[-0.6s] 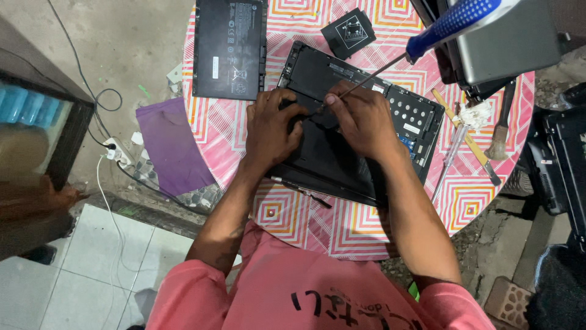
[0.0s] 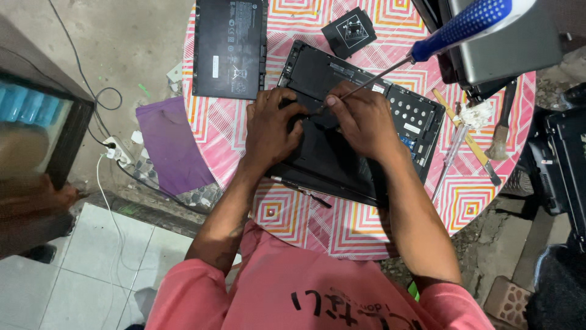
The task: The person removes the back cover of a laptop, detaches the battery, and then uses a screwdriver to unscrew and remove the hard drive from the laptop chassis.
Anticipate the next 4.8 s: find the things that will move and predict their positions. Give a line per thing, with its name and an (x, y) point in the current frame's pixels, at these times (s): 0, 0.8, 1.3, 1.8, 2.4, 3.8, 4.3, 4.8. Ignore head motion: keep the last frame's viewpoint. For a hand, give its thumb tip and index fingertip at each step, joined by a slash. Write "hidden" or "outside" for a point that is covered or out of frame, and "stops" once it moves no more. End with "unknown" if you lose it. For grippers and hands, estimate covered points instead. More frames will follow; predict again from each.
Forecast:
screwdriver with blue and white handle: (406, 60) (405, 68) (404, 69) (404, 60) (405, 65) (393, 83) (392, 72) (387, 69)
right hand: (327, 97)/(337, 113) (326, 98)/(341, 118) (328, 100)/(334, 113) (328, 99)/(337, 115) (327, 100)/(335, 114) (324, 109)/(327, 110) (323, 108)/(325, 108) (321, 111)/(326, 99)

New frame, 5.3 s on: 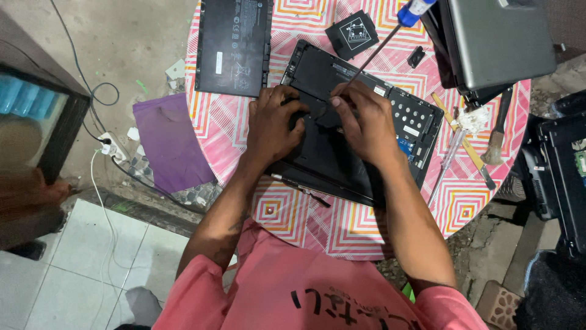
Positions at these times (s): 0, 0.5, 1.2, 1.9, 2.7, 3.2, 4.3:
screwdriver with blue and white handle: (388, 39) (412, 44) (360, 42) (359, 42) (489, 114) (491, 132) (477, 125)
black laptop back cover: (325, 157) (325, 157) (325, 157) (335, 157) (352, 204) (310, 49) (319, 4)
left hand: (302, 122)/(305, 114) (302, 122)/(306, 114) (303, 122)/(312, 110) (306, 112)/(303, 114) (290, 161)/(283, 156) (259, 56)/(251, 52) (271, 14)/(273, 12)
right hand: (333, 97)/(335, 103) (348, 87)/(346, 88) (330, 80)/(329, 90) (333, 83)/(325, 91) (463, 192)/(448, 203) (454, 196)/(438, 206) (447, 190)/(435, 202)

